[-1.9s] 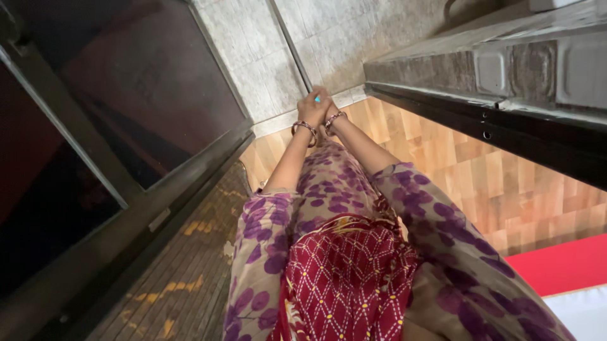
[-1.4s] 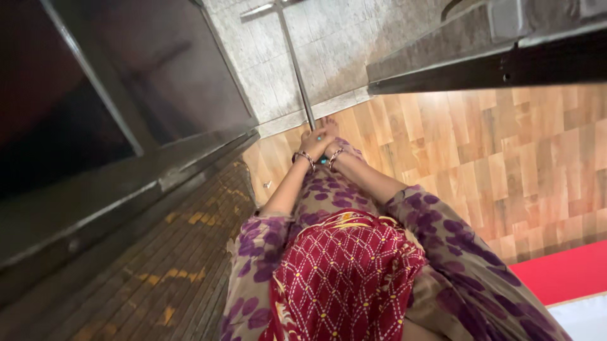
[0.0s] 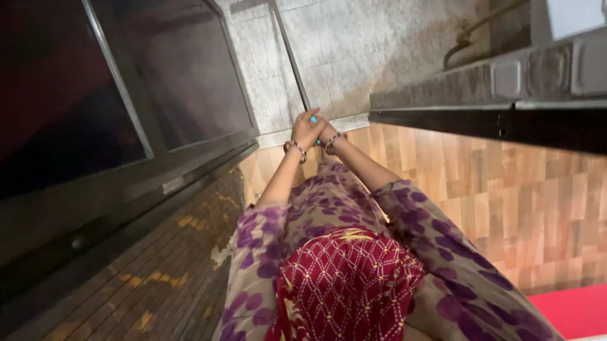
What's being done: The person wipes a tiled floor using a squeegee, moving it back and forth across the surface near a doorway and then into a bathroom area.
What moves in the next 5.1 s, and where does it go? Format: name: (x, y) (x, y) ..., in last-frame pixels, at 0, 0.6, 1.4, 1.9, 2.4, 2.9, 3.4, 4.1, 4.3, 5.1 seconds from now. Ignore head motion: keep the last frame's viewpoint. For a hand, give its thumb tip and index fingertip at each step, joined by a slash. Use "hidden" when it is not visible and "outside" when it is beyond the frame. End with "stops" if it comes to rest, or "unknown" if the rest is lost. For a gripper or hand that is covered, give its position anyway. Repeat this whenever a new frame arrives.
long-handled metal floor squeegee: (290, 57) (293, 53) (292, 180) (287, 200) (289, 90) (294, 71) (294, 130) (288, 200) (294, 185) (339, 34)
left hand: (324, 120)/(320, 110) (331, 117)/(319, 107) (315, 230)/(308, 223) (310, 254)/(306, 244) (324, 156)/(320, 151) (328, 130)/(319, 122) (324, 192)/(319, 186) (309, 252)/(306, 244) (317, 245)/(314, 236) (364, 77)/(359, 70)
right hand: (307, 120)/(304, 123) (312, 117)/(309, 123) (296, 220)/(294, 222) (291, 240)/(286, 241) (303, 159)/(301, 153) (310, 133)/(308, 136) (305, 194)/(304, 196) (298, 246)/(291, 239) (301, 230)/(298, 229) (347, 78)/(344, 82)

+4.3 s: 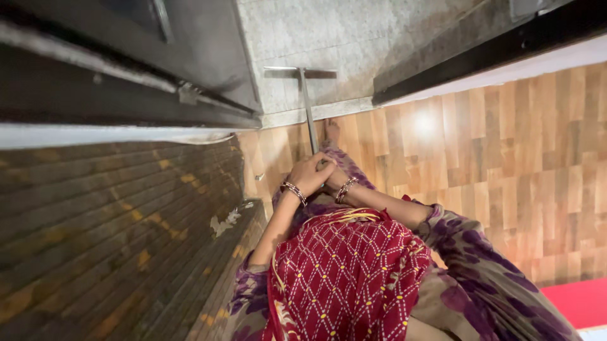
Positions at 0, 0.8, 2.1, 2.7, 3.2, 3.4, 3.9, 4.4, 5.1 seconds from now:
long-handled metal floor squeegee: (309, 114) outside (323, 95) (315, 119) (305, 34) (307, 30) (312, 50) (321, 121) (338, 74)
left hand: (334, 164)/(330, 160) (379, 19)/(374, 15) (335, 149)/(332, 147) (332, 172)/(330, 169) (335, 87)/(333, 85) (334, 74)/(330, 73) (342, 112)/(338, 109) (342, 171)/(335, 166) (356, 131)/(352, 125)
right hand: (311, 173)/(308, 172) (361, 25)/(358, 29) (320, 147)/(317, 147) (311, 171)/(302, 172) (314, 95)/(317, 105) (312, 83)/(316, 93) (320, 117)/(327, 115) (315, 172)/(312, 180) (332, 137)/(326, 138)

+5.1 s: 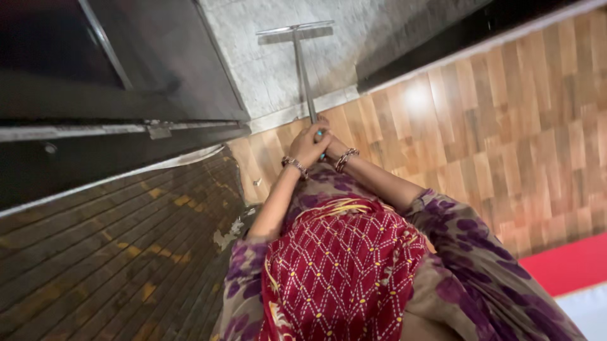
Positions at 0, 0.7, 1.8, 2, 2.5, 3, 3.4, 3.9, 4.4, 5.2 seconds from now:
long-handled metal floor squeegee: (304, 78) (301, 36) (307, 154) (310, 123) outside outside (312, 50) (298, 132) (299, 110) (262, 10)
left hand: (330, 134)/(327, 128) (317, 90)/(310, 88) (323, 219)/(312, 214) (321, 194)/(312, 188) (338, 61)/(328, 55) (332, 61)/(325, 53) (298, 122)/(292, 114) (310, 206)/(301, 202) (326, 190)/(322, 192) (295, 58)/(290, 62)
right hand: (311, 140)/(306, 141) (322, 100)/(324, 99) (316, 208)/(311, 208) (316, 186)/(310, 183) (332, 54)/(331, 53) (334, 60)/(326, 56) (305, 112)/(295, 111) (307, 196)/(301, 194) (320, 181)/(317, 183) (286, 50)/(283, 52)

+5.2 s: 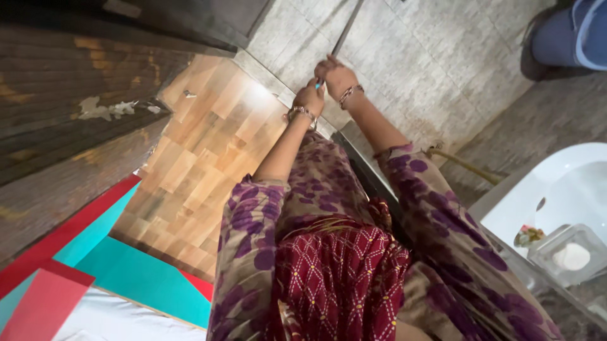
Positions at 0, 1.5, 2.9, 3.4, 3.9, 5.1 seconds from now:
long-handled metal floor squeegee: (347, 28) (256, 178) (322, 117) (255, 166) (266, 163) (369, 118)
left hand: (323, 87)/(317, 81) (247, 249)/(239, 238) (282, 167)/(280, 152) (220, 231)/(217, 218) (230, 227)/(226, 211) (310, 151)/(313, 136)
right hand: (323, 78)/(320, 76) (251, 218)/(246, 216) (296, 166)/(285, 149) (234, 203)/(227, 201) (240, 203)/(231, 198) (324, 140)/(320, 133)

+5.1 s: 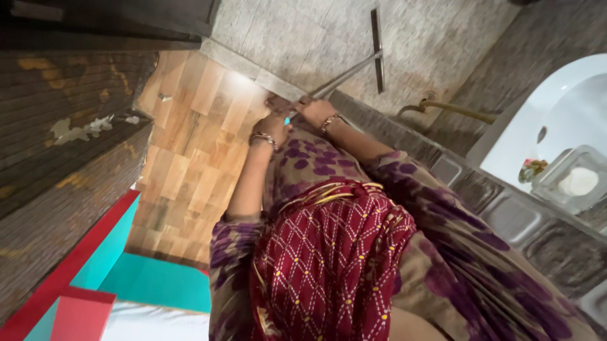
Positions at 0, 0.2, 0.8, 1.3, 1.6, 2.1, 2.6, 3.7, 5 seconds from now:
long-handled metal floor squeegee: (343, 78) (324, 83) (240, 137) (238, 138) (268, 68) outside (280, 11) (233, 182) (330, 64)
left hand: (290, 126)/(290, 109) (267, 142)/(265, 126) (207, 219)/(198, 205) (211, 223)/(203, 206) (251, 152)/(240, 138) (293, 21)/(280, 13) (282, 85)/(273, 75) (241, 236)/(237, 231) (317, 93)/(318, 89)
right hand: (303, 111)/(298, 105) (280, 123)/(272, 119) (218, 191)/(210, 190) (218, 196)/(213, 193) (259, 140)/(249, 133) (287, 3)/(283, 5) (282, 61)/(274, 62) (244, 217)/(233, 220) (326, 82)/(318, 75)

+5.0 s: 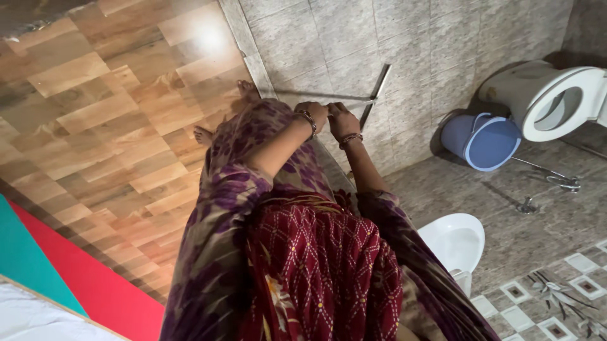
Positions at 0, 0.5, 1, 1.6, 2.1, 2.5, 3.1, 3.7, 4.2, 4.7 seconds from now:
long-handled metal floor squeegee: (343, 106) (279, 98) (196, 149) (227, 143) (332, 136) (337, 129) (254, 125) (193, 153) (268, 114) (364, 44)
left hand: (319, 119)/(320, 116) (236, 133)/(232, 127) (166, 198)/(162, 197) (192, 190)/(191, 176) (299, 146)/(296, 138) (303, 138)/(300, 130) (200, 169)/(200, 154) (151, 218)/(147, 203) (225, 164)/(224, 149) (334, 91)/(329, 80)
right hand: (330, 116)/(328, 106) (252, 124)/(243, 114) (173, 184)/(168, 177) (210, 170)/(194, 159) (308, 139)/(305, 133) (311, 133)/(308, 125) (223, 147)/(214, 138) (168, 188)/(160, 179) (240, 149)/(232, 139) (342, 79)/(331, 77)

